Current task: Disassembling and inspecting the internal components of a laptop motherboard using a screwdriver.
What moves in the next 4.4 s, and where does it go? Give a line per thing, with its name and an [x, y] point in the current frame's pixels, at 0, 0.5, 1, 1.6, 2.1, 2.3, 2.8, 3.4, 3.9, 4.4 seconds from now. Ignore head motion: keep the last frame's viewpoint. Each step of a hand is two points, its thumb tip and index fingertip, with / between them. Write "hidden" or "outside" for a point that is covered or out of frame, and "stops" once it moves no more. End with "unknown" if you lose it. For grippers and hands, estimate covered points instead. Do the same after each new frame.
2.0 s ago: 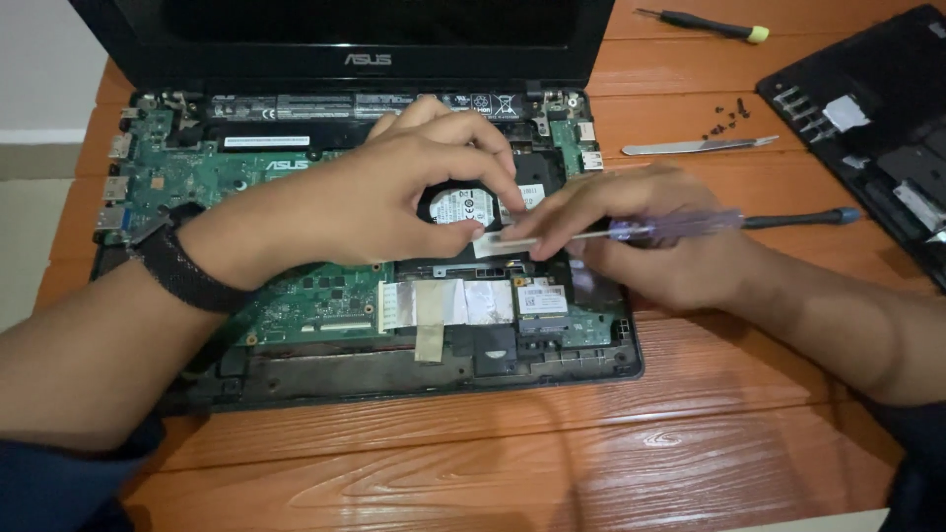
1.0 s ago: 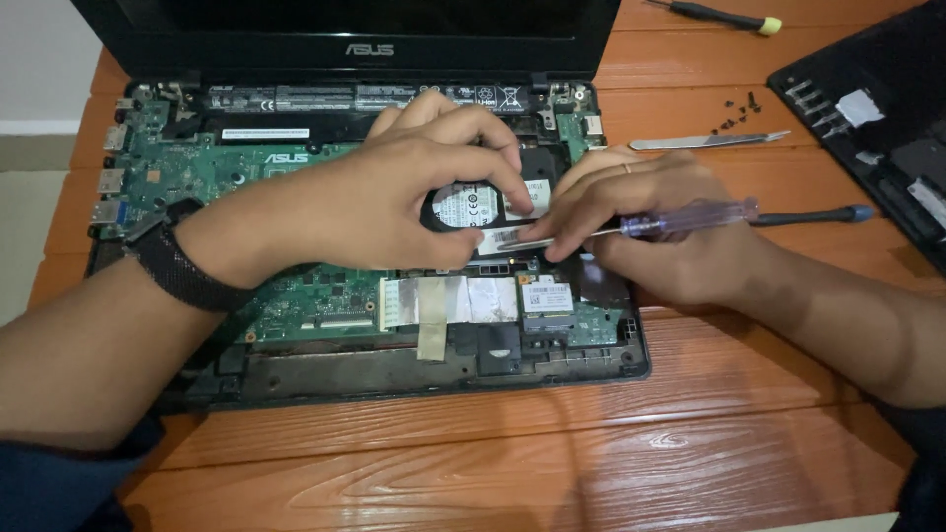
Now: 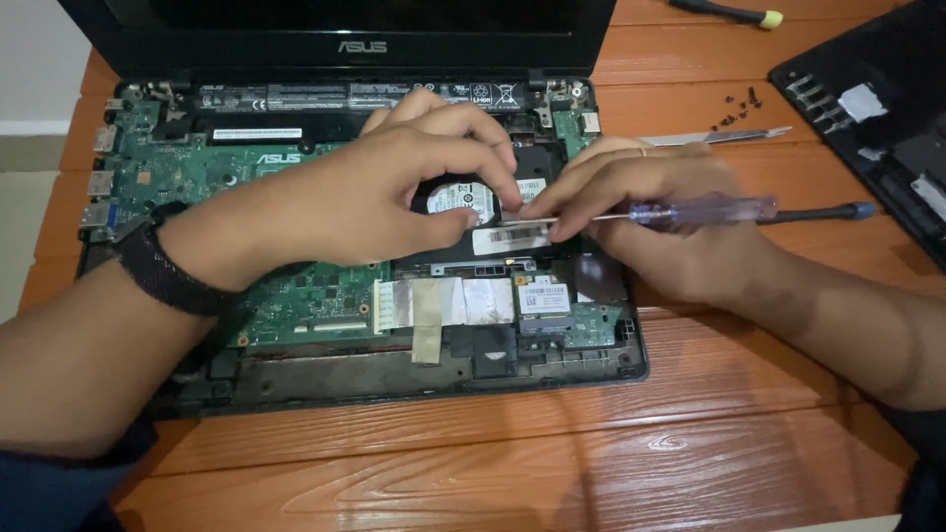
clear purple-handled screwdriver: [645, 214] [617, 225] [610, 228] [613, 225] [610, 232] [606, 229] [612, 227] [620, 233] [628, 255] [614, 275]
left hand: [466, 218]/[512, 221] [476, 230]/[510, 223] [471, 249]/[518, 222] [476, 262]/[515, 224] [460, 259]/[522, 219] [464, 260]/[521, 217] [476, 252]/[517, 221] stops
right hand: [573, 207]/[554, 241] [571, 229]/[526, 244] [567, 235]/[525, 247] [573, 233]/[523, 244] [556, 235]/[523, 250] [556, 238]/[524, 248] [555, 234]/[529, 248] [544, 227]/[530, 251] [572, 249]/[524, 253] [580, 242]/[522, 279]

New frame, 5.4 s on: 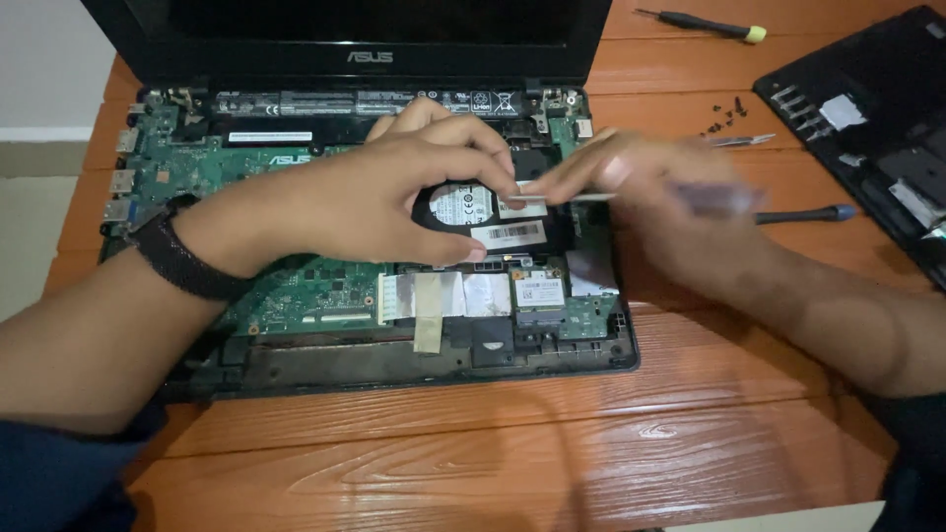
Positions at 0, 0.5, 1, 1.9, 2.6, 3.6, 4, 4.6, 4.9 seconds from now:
clear purple-handled screwdriver: [647, 197] [684, 157] [680, 168] [682, 171] [686, 161] [716, 135] [724, 139] [708, 180] [692, 192]
left hand: [478, 262]/[514, 215] [505, 261]/[518, 225] [484, 240]/[541, 201] [472, 233]/[530, 186] [471, 232]/[516, 218] [542, 295]/[580, 237] [539, 289]/[588, 256] [516, 283]/[558, 246] [512, 291]/[552, 269]
right hand: [613, 170]/[575, 186] [681, 90]/[601, 178] [641, 111]/[596, 198] [641, 112]/[587, 195] [662, 94]/[602, 195] [712, 51]/[650, 172] [704, 62]/[652, 170] [683, 112]/[627, 231] [668, 131]/[609, 236]

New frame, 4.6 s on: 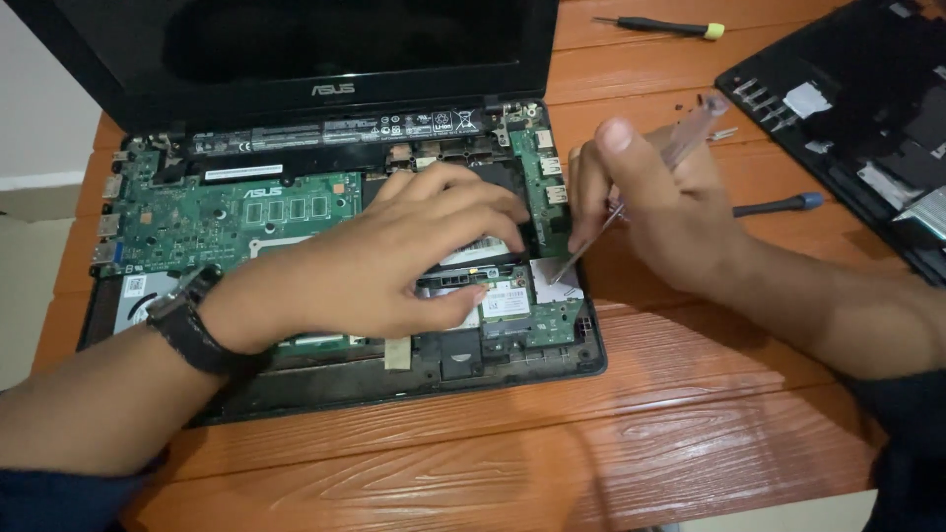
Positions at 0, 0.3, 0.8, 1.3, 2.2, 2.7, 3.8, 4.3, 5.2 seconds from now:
clear purple-handled screwdriver: [643, 186] [631, 198] [619, 205] [620, 200] [582, 216] [566, 210] [539, 218] [547, 207] [494, 223]
left hand: [478, 297]/[517, 258] [475, 305]/[513, 280] [474, 290]/[513, 281] [475, 292]/[517, 283] [503, 291]/[520, 288] [523, 283]/[522, 274] [528, 288]/[535, 271] [531, 286]/[541, 268] [533, 275]/[506, 273]
right hand: [605, 125]/[579, 239] [596, 144]/[563, 245] [577, 155]/[561, 247] [579, 157]/[564, 244] [511, 264]/[522, 186] [523, 259]/[541, 173] [526, 247]/[513, 135] [544, 218]/[492, 196] [513, 279]/[515, 234]

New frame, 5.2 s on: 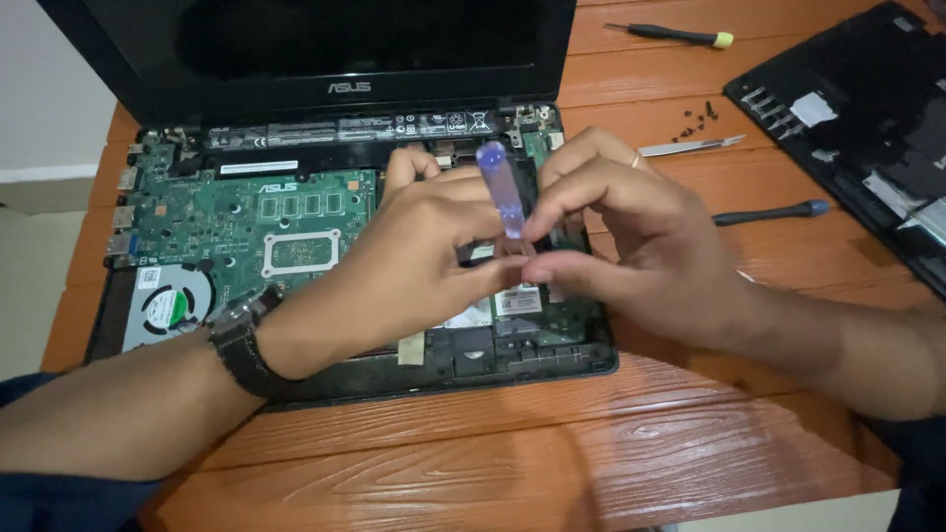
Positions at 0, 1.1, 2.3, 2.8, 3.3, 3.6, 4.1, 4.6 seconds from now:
clear purple-handled screwdriver: [511, 219] [562, 216] [552, 209] [563, 211] [572, 215] [572, 210] [573, 213] [566, 219]
left hand: [547, 271]/[520, 269] [554, 285]/[560, 269] [558, 278]/[573, 249] [559, 271]/[569, 240] [558, 267]/[563, 254] [552, 250]/[566, 246] [548, 267]/[563, 262] [557, 267]/[566, 246]
right hand: [529, 275]/[532, 230] [584, 204]/[546, 201] [561, 213]/[532, 198] [550, 230]/[542, 198] [559, 227]/[568, 195] [595, 196]/[533, 201] [601, 202]/[529, 201] [595, 199]/[545, 201]

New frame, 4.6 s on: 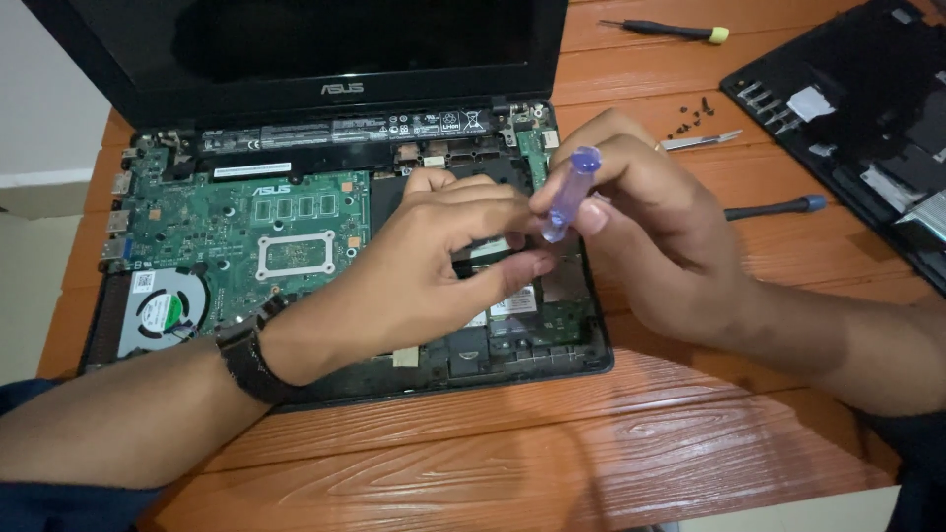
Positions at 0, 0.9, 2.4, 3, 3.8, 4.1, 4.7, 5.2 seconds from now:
clear purple-handled screwdriver: [559, 219] [575, 217] [556, 209] [594, 133] [603, 127] [587, 146] [592, 134] [610, 121]
left hand: [551, 267]/[560, 246] [555, 278]/[559, 265] [543, 282]/[554, 268] [512, 249]/[537, 222] [525, 112]/[582, 74] [642, 69]/[696, 28] [653, 106]/[624, 77] [625, 114]/[637, 73]
right hand: [586, 198]/[537, 201] [558, 231]/[581, 184] [567, 219]/[522, 209] [594, 141]/[564, 128] [601, 136]/[572, 129] [602, 145]/[586, 143] [596, 139]/[592, 120] [627, 129]/[622, 75]

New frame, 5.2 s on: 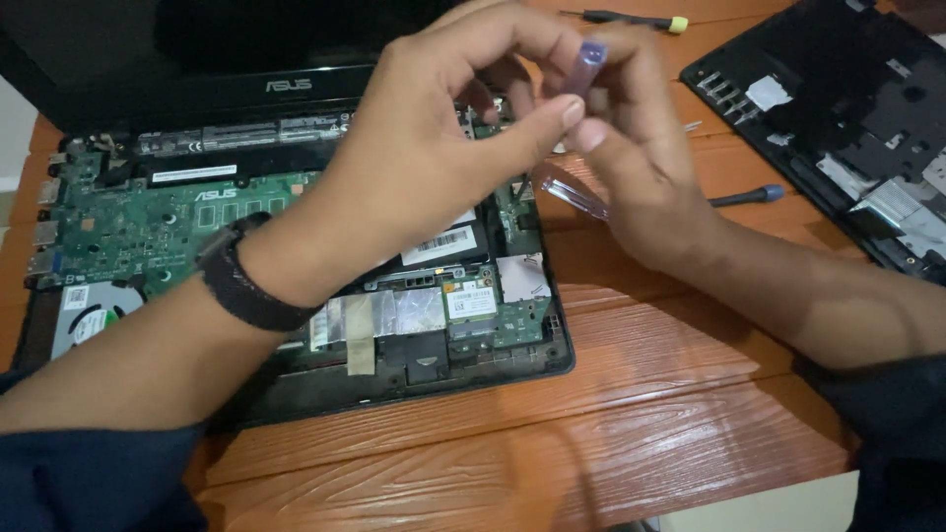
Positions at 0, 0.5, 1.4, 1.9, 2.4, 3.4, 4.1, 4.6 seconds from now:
clear purple-handled screwdriver: [562, 118] [559, 137] [538, 124] [538, 124] [547, 117] [561, 116] [549, 116] [543, 116]
left hand: [576, 111]/[584, 68] [556, 172]/[573, 155] [559, 203]/[547, 166] [554, 196]/[509, 186] [532, 212]/[513, 194] [532, 205]/[516, 198] [523, 214]/[511, 208] [536, 207]/[516, 198]
right hand: [580, 126]/[573, 69] [622, 84]/[557, 76] [554, 116]/[602, 9] [534, 141]/[547, 88] [537, 139]/[532, 69] [544, 119]/[546, 48] [542, 124]/[533, 74] [554, 118]/[557, 13]

